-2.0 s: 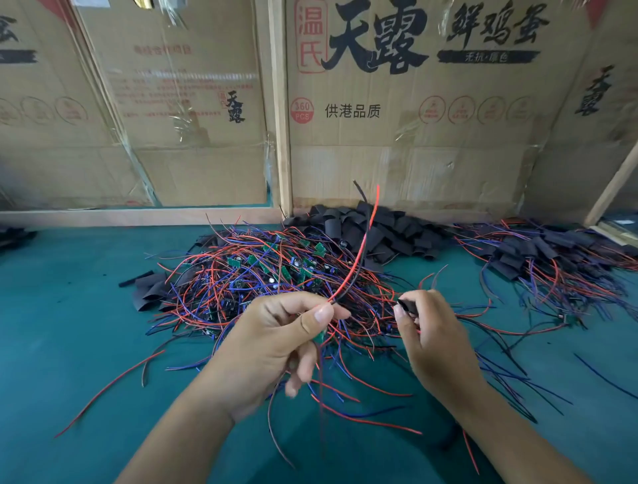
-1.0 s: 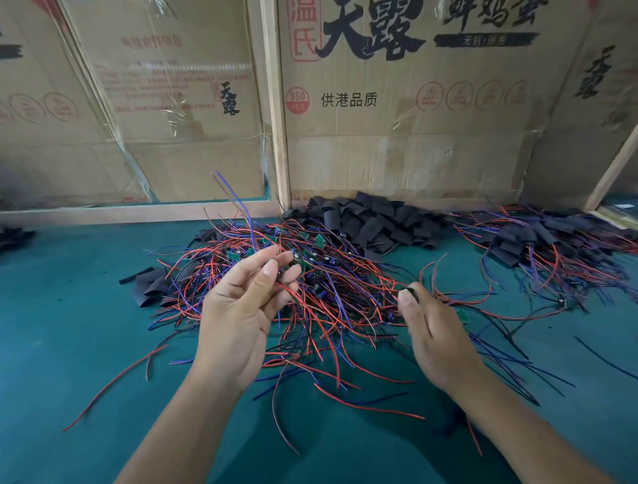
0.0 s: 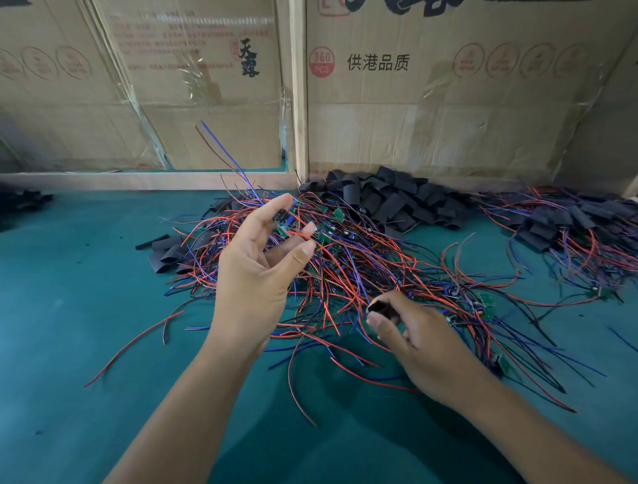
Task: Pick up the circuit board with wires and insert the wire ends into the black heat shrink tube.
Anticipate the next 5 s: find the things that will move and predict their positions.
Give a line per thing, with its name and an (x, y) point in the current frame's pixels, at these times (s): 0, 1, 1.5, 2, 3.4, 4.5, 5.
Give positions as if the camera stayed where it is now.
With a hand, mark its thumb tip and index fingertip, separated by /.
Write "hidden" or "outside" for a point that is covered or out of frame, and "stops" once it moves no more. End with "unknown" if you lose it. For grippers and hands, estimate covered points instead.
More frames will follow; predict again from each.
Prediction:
small circuit board with wires: (285, 220) (280, 269) (344, 317) (332, 297) (304, 330) (353, 311) (365, 312)
black heat shrink tube: (383, 311) (395, 313) (392, 328) (409, 300) (381, 323) (380, 315) (382, 314)
left hand: (307, 246)/(289, 202) (301, 263)/(297, 266) (378, 310)/(371, 325) (355, 283)/(347, 305) (311, 337)/(304, 326) (361, 317)/(360, 309) (357, 317)/(359, 313)
right hand: (371, 315)/(370, 319) (392, 292)/(374, 320) (384, 314)/(383, 338) (397, 311)/(390, 285) (364, 336)/(366, 300) (370, 330)/(370, 302) (370, 328)/(372, 299)

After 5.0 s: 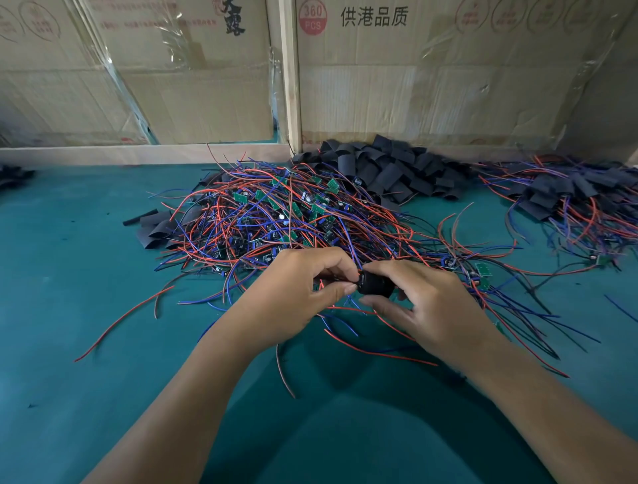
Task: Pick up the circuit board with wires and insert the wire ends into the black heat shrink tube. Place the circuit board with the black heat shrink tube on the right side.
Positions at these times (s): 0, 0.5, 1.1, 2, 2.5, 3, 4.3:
small circuit board with wires: (359, 282) (365, 288) (365, 290) (410, 240) hidden hidden hidden
black heat shrink tube: (376, 284) (372, 290) (370, 291) (414, 241) hidden hidden hidden
left hand: (350, 287)/(352, 284) (350, 289)/(354, 289) (350, 290)/(355, 291) (319, 232)/(310, 216) (356, 274)/(354, 274) (353, 274)/(350, 276) (342, 251)/(353, 248)
right hand: (364, 299)/(366, 270) (359, 307)/(357, 271) (364, 300)/(361, 280) (406, 252)/(410, 232) (559, 145)/(576, 144) (584, 203)/(635, 203) (361, 228)/(358, 225)

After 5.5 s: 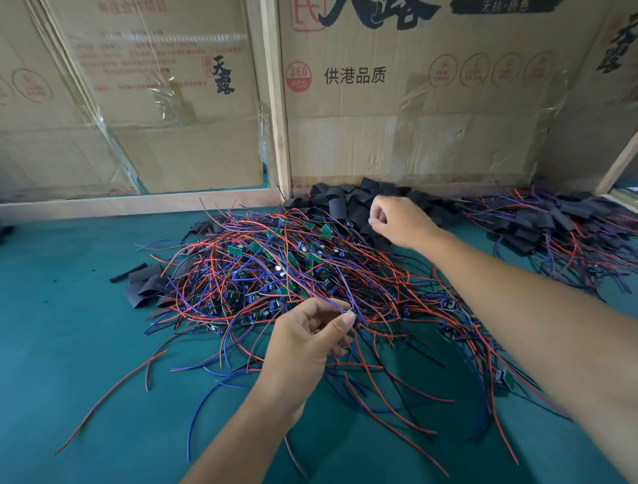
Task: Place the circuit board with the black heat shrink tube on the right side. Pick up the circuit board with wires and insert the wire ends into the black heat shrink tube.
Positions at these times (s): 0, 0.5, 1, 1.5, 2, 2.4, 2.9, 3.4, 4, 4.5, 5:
small circuit board with wires: (349, 318) (345, 314) (329, 297) (275, 265) (273, 259) (271, 257) (279, 260) (333, 284) (379, 314) (384, 324) (382, 328)
black heat shrink tube: hidden (393, 236) (435, 293) (402, 321) (385, 345) (382, 345) (381, 341) (399, 333) (402, 321) (395, 325) (390, 329)
left hand: (349, 316)/(350, 313) (350, 312)/(346, 312) (330, 298)/(333, 297) (271, 266)/(274, 269) (262, 263)/(260, 264) (261, 261)/(261, 265) (271, 265)/(273, 260) (328, 292)/(324, 275) (377, 328)/(372, 312) (374, 327)/(374, 322) (370, 329)/(372, 328)
right hand: (374, 220)/(376, 219) (383, 244)/(387, 233) (424, 288)/(413, 289) (404, 318)/(386, 325) (384, 357)/(371, 339) (385, 358)/(368, 344) (384, 351)/(366, 335) (376, 344)/(380, 316) (382, 331)/(386, 298) (381, 342)/(381, 301) (386, 347)/(377, 303)

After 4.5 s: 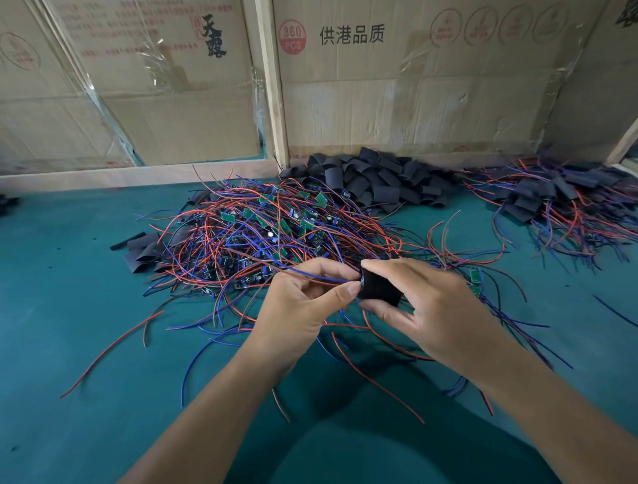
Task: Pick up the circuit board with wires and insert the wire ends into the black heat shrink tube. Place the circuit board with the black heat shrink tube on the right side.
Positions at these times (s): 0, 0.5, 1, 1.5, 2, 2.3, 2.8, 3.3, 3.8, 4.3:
small circuit board with wires: (369, 283) (367, 288) (368, 291) (369, 292) (416, 254) (498, 199) hidden hidden hidden hidden
black heat shrink tube: (380, 285) (376, 290) (374, 293) (374, 294) (421, 255) (503, 202) hidden hidden hidden hidden
left hand: (359, 286)/(358, 281) (355, 288)/(357, 288) (352, 294)/(352, 294) (350, 294)/(354, 297) (331, 269)/(340, 265) (342, 278)/(353, 278) (342, 276)/(355, 279) (348, 280)/(355, 293) (344, 277)/(350, 290) (344, 277)/(349, 290)
right hand: (366, 301)/(368, 263) (372, 308)/(363, 265) (369, 310)/(371, 281) (381, 307)/(376, 289) (417, 260)/(420, 245) (494, 203)/(504, 196) (523, 194)/(555, 176) (397, 198)/(397, 180) (419, 198)/(426, 198) (426, 177)/(440, 167)

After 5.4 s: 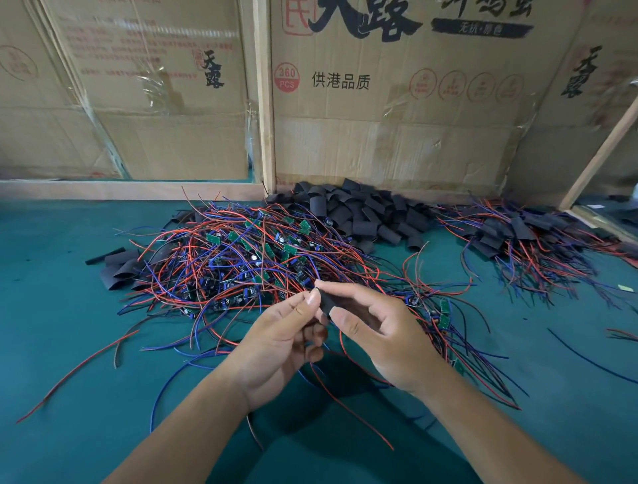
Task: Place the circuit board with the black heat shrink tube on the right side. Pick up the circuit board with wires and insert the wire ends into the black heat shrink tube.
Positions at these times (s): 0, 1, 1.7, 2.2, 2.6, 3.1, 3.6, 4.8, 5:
small circuit board with wires: hidden hidden (308, 277) (290, 270) (260, 273) (246, 291) (243, 288) (241, 284) (258, 286)
black heat shrink tube: (328, 303) (353, 293) (365, 289) (417, 254) (383, 287) (378, 284) (369, 290) (360, 299) (349, 307)
left hand: (319, 295)/(325, 310) (284, 287)/(291, 288) (313, 280)/(314, 266) (316, 289)/(304, 269) (279, 287)/(267, 282) (275, 305)/(270, 302) (272, 300)/(266, 299) (269, 294)/(263, 295) (288, 295)/(278, 291)
right hand: (332, 311)/(319, 283) (347, 308)/(346, 284) (357, 302)/(365, 286) (409, 262)/(417, 249) (386, 299)/(377, 278) (388, 291)/(373, 272) (386, 295)/(366, 279) (367, 305)/(354, 285) (353, 315)/(346, 291)

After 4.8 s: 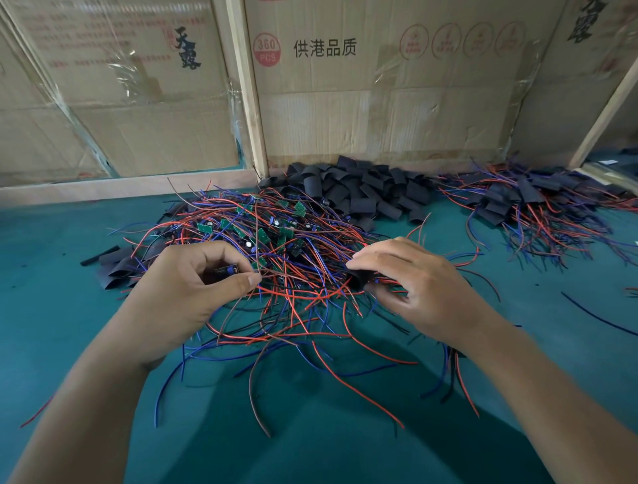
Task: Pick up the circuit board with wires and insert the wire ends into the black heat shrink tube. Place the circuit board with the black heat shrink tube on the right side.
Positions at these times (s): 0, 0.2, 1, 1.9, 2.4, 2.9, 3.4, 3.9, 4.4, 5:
small circuit board with wires: (229, 270) (248, 271) (312, 288) (327, 293) (328, 295) (333, 299) (391, 248) (414, 219) hidden hidden
black heat shrink tube: (360, 276) (349, 285) (339, 290) (336, 293) (334, 295) (338, 300) (395, 248) (417, 220) hidden hidden
left hand: (259, 278)/(255, 280) (281, 278)/(271, 275) (323, 298)/(312, 290) (311, 300)/(320, 297) (311, 301)/(319, 304) (307, 302)/(311, 303) (272, 265)/(279, 289) (283, 280)/(276, 305) (300, 300)/(281, 323) (305, 301)/(284, 327)
right hand: (368, 282)/(352, 262) (353, 294)/(344, 270) (340, 302)/(330, 271) (338, 304)/(330, 275) (338, 306)/(327, 281) (336, 301)/(334, 291) (385, 254)/(386, 242) (419, 221)/(420, 209) (540, 140)/(536, 131) (430, 195)/(443, 211)

